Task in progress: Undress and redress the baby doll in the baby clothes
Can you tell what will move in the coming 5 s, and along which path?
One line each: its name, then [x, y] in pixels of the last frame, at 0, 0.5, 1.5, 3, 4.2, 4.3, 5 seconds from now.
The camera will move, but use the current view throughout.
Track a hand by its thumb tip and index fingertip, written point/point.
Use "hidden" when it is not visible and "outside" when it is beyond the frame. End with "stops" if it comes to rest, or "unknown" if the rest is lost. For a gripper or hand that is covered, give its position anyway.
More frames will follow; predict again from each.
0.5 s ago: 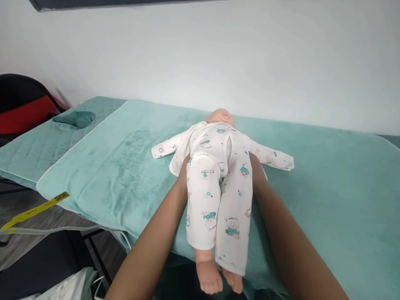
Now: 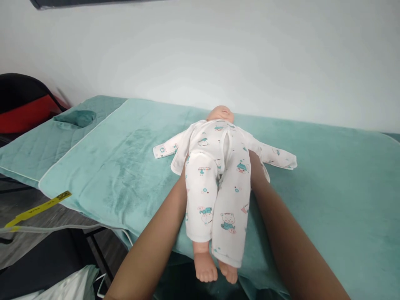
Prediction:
baby doll: [219, 160] [220, 161] [215, 170] stops
white printed baby shirt: [220, 131] [220, 131] [220, 131] [218, 142] [216, 139] [216, 139] [216, 150]
white printed baby pants: [219, 194] [220, 192] [215, 202] [221, 199] [214, 185] [214, 189] [212, 218]
right hand: [235, 157]/[233, 159] [242, 162]/[239, 161] [204, 280]/[198, 284] [246, 190]/[243, 185] [224, 204]/[219, 201] [232, 209]/[223, 207] [271, 197]/[263, 191]

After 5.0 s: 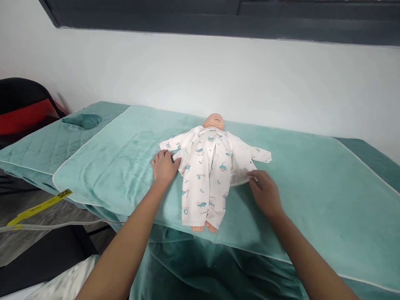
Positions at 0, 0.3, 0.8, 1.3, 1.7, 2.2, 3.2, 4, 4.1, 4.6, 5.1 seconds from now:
left hand: [178, 160]/[174, 158] [177, 150]/[177, 153] [207, 173]/[210, 176] [212, 127]/[211, 131] [216, 122]/[217, 125] [216, 124]/[215, 126] [215, 122]/[215, 127] [213, 127]/[214, 125] [213, 128]/[212, 128] [214, 135]/[214, 137] [216, 131]/[215, 133]
right hand: [252, 179]/[247, 176] [249, 173]/[254, 172] [223, 171]/[223, 172] [218, 129]/[221, 135] [220, 121]/[219, 126] [218, 125]/[217, 127] [215, 128]/[210, 129] [218, 127]/[219, 128] [216, 128]/[219, 132] [217, 134]/[219, 142] [217, 134]/[219, 136]

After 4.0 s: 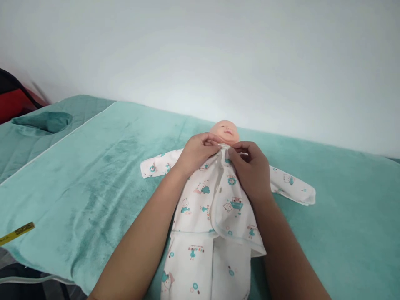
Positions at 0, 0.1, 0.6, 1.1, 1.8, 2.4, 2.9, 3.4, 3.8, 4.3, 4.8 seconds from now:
left hand: [222, 148]/[222, 144] [221, 152]/[221, 149] [224, 169]/[223, 171] [229, 163]/[226, 164] [227, 165]/[225, 163] [231, 167]/[221, 164] [223, 167]/[221, 160] [217, 193]/[219, 193] [224, 195]/[220, 195] [226, 189]/[225, 186] [228, 189]/[223, 185]
right hand: [231, 151]/[232, 150] [227, 154]/[232, 160] [229, 166]/[231, 177] [229, 167]/[231, 168] [227, 174]/[231, 169] [222, 175]/[223, 168] [223, 175]/[226, 162] [217, 200]/[234, 215] [225, 191]/[237, 209] [225, 186]/[230, 208] [219, 197]/[228, 195]

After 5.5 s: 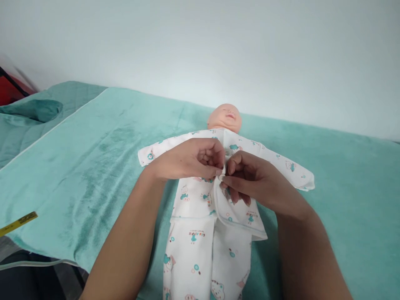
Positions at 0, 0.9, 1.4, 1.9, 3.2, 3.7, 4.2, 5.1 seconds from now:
baby doll: [215, 200] [215, 200] [215, 200] [215, 200] [215, 200] [215, 200] [219, 195] [220, 167]
white printed baby shirt: [217, 179] [218, 179] [218, 177] [217, 177] [217, 177] [217, 177] [223, 170] [222, 144]
white printed baby pants: [208, 260] [208, 260] [208, 260] [208, 260] [208, 260] [208, 260] [211, 242] [214, 208]
left hand: [220, 175]/[221, 168] [225, 173]/[221, 168] [218, 142]/[223, 141] [215, 141]/[230, 133] unknown
right hand: [222, 178]/[232, 177] [223, 180]/[231, 177] [228, 175]/[236, 175] [229, 173]/[237, 173] [256, 150]/[255, 146] [262, 192]/[261, 182] unknown

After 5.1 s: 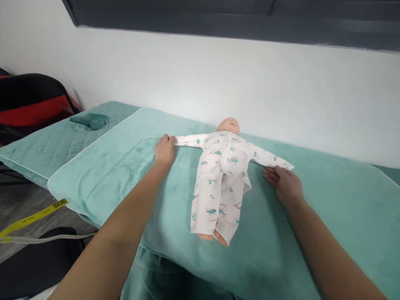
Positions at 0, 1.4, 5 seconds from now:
left hand: [171, 145]/[176, 141] [199, 238]/[203, 225] [182, 253]/[188, 234]
right hand: [275, 167]/[275, 168] [256, 267]/[255, 267] unknown

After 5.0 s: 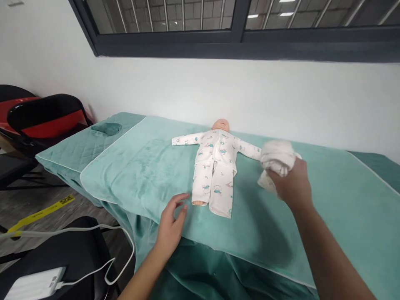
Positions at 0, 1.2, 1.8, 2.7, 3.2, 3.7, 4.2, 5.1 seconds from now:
white printed baby shirt: [218, 147] [218, 147] [218, 147] [220, 155] [220, 154] [219, 151] stops
left hand: [186, 205]/[190, 196] [190, 211]/[195, 202] [190, 188]/[192, 183] [216, 131]/[222, 130] [216, 132]/[223, 129] [213, 140]/[222, 137] [214, 139]/[222, 138] [218, 145]/[220, 145]

